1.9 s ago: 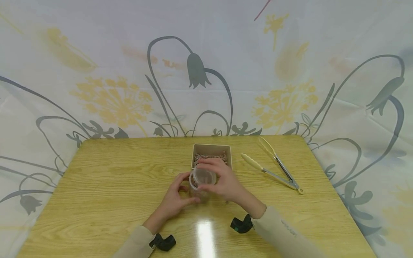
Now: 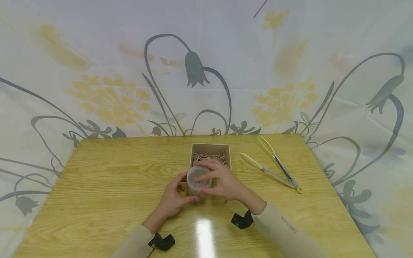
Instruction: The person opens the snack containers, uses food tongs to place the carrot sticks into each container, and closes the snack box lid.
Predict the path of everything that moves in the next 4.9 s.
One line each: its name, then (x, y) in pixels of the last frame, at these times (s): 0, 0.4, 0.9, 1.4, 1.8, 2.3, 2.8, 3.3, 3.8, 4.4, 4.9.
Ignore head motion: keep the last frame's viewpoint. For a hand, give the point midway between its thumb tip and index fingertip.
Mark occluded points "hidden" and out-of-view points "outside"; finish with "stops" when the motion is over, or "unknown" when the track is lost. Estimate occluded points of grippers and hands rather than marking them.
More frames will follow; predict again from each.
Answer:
round translucent jar lid: (199, 178) (199, 178) (199, 179) (202, 176) (207, 178) (213, 182) (213, 184) (215, 184) (215, 182) stops
left hand: (199, 185) (199, 185) (198, 185) (200, 184) (198, 186) (199, 188) (201, 192) (203, 191) (201, 190) (204, 191) (206, 190)
right hand: (199, 186) (199, 187) (200, 187) (204, 183) (211, 185) (214, 184) (212, 187) (212, 185) (215, 185) (215, 188) (213, 179)

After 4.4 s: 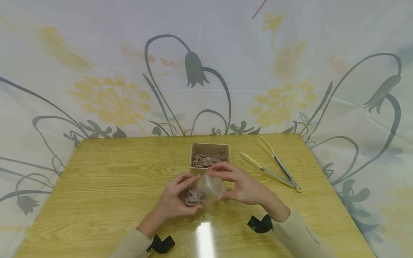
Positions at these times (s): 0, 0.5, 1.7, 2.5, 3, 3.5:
right hand: (215, 187) (213, 179) (215, 174) (213, 180) (215, 185) (207, 185)

